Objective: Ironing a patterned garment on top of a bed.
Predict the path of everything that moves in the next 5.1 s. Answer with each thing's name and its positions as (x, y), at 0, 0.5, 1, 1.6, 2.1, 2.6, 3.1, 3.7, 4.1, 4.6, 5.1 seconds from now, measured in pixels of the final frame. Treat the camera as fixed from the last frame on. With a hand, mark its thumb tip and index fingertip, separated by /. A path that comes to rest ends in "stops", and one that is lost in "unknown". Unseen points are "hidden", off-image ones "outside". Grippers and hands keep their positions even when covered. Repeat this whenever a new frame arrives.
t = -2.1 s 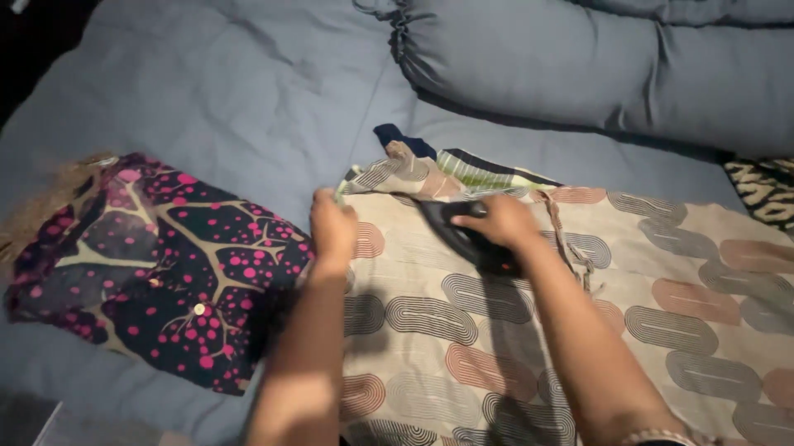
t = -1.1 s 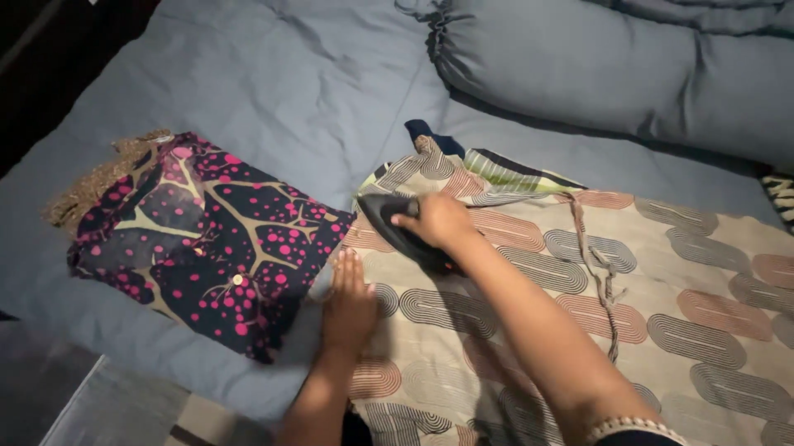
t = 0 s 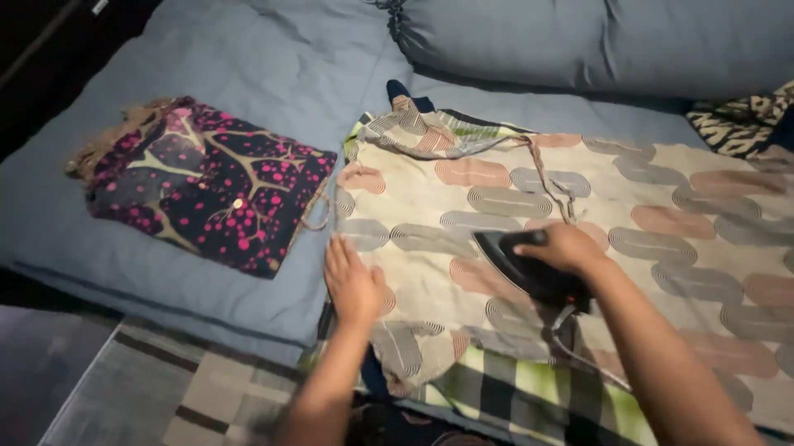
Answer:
black clothes iron: (533, 266) (455, 310) (520, 307) (481, 293) (390, 261) (408, 287) (442, 282) (419, 272) (411, 277) (467, 293) (440, 224)
left hand: (374, 268)/(342, 239) (387, 348)/(389, 339) (360, 366)/(358, 372) (355, 318)/(350, 330) (357, 317)/(356, 333) (356, 316)/(355, 333) (355, 317)/(355, 330) stops
right hand: (516, 252)/(535, 245) (441, 307)/(464, 287) (501, 298)/(525, 285) (462, 285)/(489, 275) (370, 249)/(398, 236) (384, 277)/(413, 263) (421, 271)/(443, 259) (398, 256)/(424, 248) (388, 264)/(415, 255) (445, 282)/(470, 272) (420, 205)/(444, 202)

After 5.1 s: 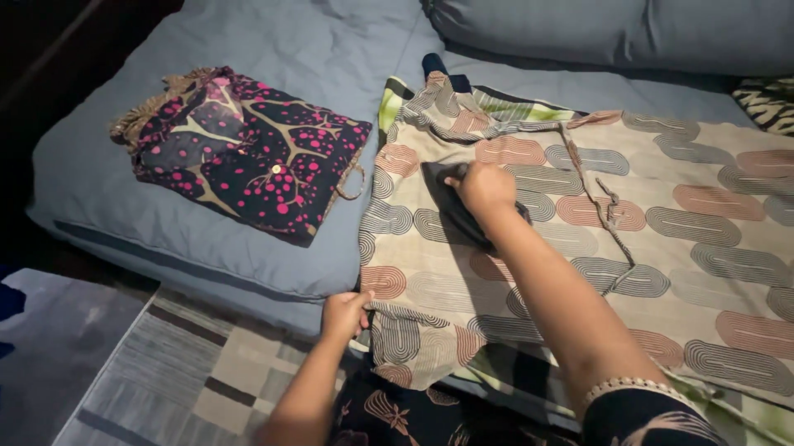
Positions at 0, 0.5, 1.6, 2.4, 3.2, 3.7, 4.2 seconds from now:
black clothes iron: (466, 203) (488, 208) (455, 239) (492, 313) (466, 312) (477, 315) (421, 289)
beige oval-patterned garment: (608, 227) (605, 222) (608, 232) (618, 240) (620, 235) (617, 233) (607, 221)
left hand: (371, 292)/(372, 306) (369, 293)/(369, 311) (366, 297)/(367, 313) (411, 351)/(407, 357) (398, 340)/(391, 347) (383, 240)/(369, 241) (362, 227)/(354, 230)
right hand: (447, 184)/(471, 181) (470, 191)/(497, 189) (438, 219)/(457, 210) (473, 300)/(495, 281) (450, 309)/(476, 289) (462, 310)/(489, 294) (410, 285)/(442, 269)

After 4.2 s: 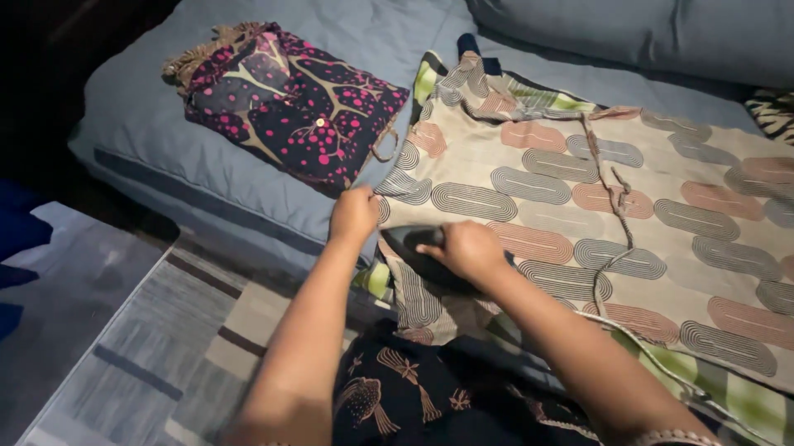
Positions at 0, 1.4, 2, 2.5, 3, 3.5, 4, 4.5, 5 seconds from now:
black clothes iron: (434, 256) (444, 259) (577, 279) (643, 312) (643, 312) (643, 312) (643, 312) (613, 290) (609, 285)
beige oval-patterned garment: (618, 216) (620, 213) (621, 229) (627, 234) (627, 246) (616, 236) (620, 231) (619, 227) (627, 230)
left hand: (379, 197)/(370, 199) (376, 195)/(366, 199) (376, 198)/(366, 201) (401, 288)/(388, 283) (427, 269)/(428, 255) (453, 240)/(443, 239) (446, 297)/(424, 286) (435, 235)/(423, 232) (465, 327)/(463, 301)
right hand: (421, 255)/(453, 245) (431, 257)/(462, 247) (568, 256)/(597, 259) (551, 310)/(551, 320) (499, 305)/(500, 294) (503, 269)/(507, 262) (485, 314)/(506, 305) (622, 256)/(649, 258) (601, 261)/(641, 254)

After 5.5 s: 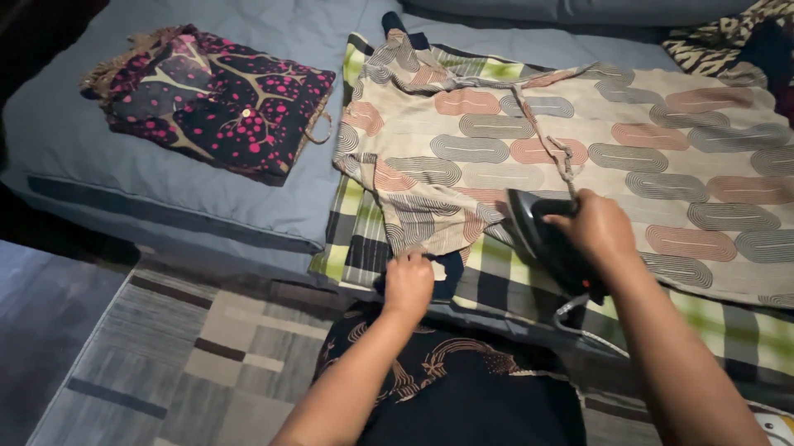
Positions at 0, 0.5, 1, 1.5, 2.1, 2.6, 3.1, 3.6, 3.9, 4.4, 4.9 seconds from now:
black clothes iron: (556, 240) (628, 225) (639, 227) (639, 227) (639, 227) (639, 227) (639, 227) (614, 233) (557, 215) (476, 251) (432, 242)
left hand: (426, 269)/(424, 265) (455, 264)/(451, 269) (445, 290)/(441, 266) (423, 285)/(416, 267) (437, 279)/(424, 216) (440, 291)/(420, 217) (440, 289)/(417, 222) (439, 289)/(412, 226) (415, 289)/(385, 256) (407, 301)/(394, 305) (404, 304)/(390, 308)
right hand: (546, 221)/(578, 210) (592, 211)/(625, 188) (477, 281)/(475, 260) (489, 292)/(484, 276) (448, 288)/(460, 248) (481, 297)/(474, 276) (522, 280)/(514, 260) (618, 202)/(645, 202) (541, 195)/(576, 191) (449, 238)/(477, 230) (413, 231)/(440, 221)

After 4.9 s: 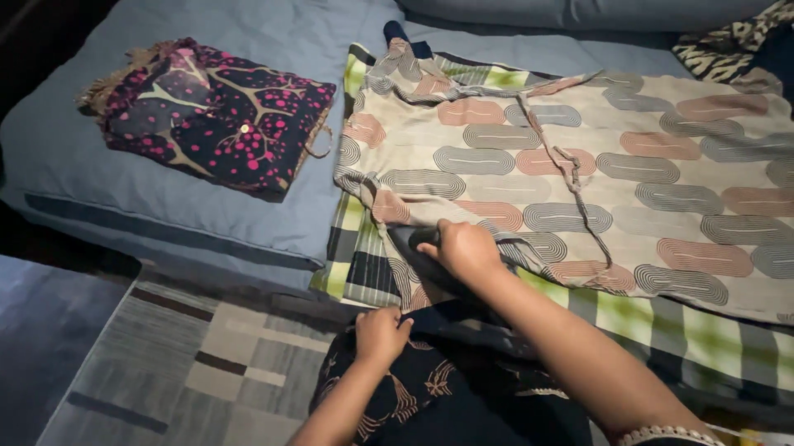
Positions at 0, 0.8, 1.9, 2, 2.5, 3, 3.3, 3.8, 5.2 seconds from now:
black clothes iron: (440, 260) (429, 261) (446, 288) (436, 284) (477, 305) (466, 307) (459, 307) (518, 296) (453, 257)
left hand: (413, 321)/(399, 325) (372, 291)/(369, 296) (356, 205)/(363, 188) stops
right hand: (421, 249)/(449, 238) (405, 254)/(428, 240) (430, 291)/(455, 278) (416, 281)/(442, 268) (454, 318)/(475, 302) (444, 325)/(462, 307) (436, 325)/(454, 306) (498, 292)/(528, 283) (436, 245)/(464, 239)

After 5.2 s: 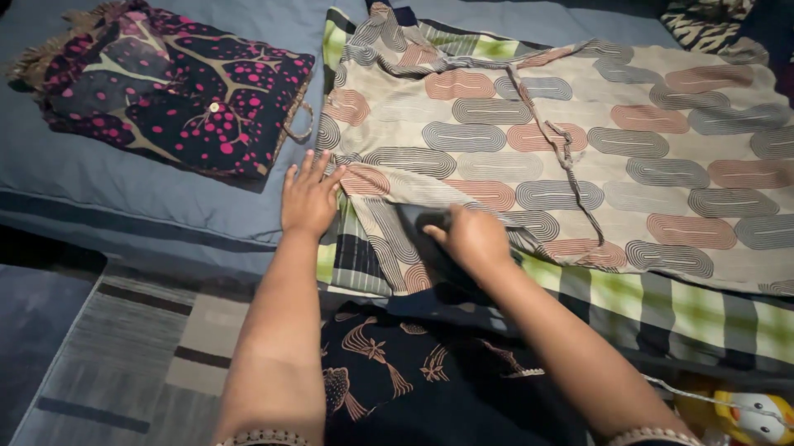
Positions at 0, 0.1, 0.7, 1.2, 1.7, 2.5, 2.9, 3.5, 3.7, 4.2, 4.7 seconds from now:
black clothes iron: (447, 245) (470, 252) (430, 236) (447, 282) (463, 294) (476, 250) (602, 328) (721, 291) outside stops
beige oval-patterned garment: (562, 154) (562, 154) (562, 154) (562, 154) (562, 154) (562, 154) (562, 154) (576, 184) (587, 187) (583, 179) (626, 210)
left hand: (338, 187)/(345, 168) (338, 187)/(345, 168) (337, 187)/(345, 168) (338, 185)/(346, 167) (337, 185)/(345, 166) (335, 187)/(343, 167) (344, 201)/(337, 176) (375, 222)/(376, 219) (409, 247)/(410, 244) (434, 276)/(437, 270) (540, 416)/(536, 408)
right hand: (428, 232)/(456, 225) (452, 241)/(479, 234) (419, 224)/(450, 216) (424, 299)/(445, 282) (438, 310)/(460, 299) (447, 241)/(475, 234) (572, 286)/(599, 282) (686, 252)/(718, 241) (626, 255)/(653, 228) (527, 260)/(524, 243) (671, 305)/(674, 301)

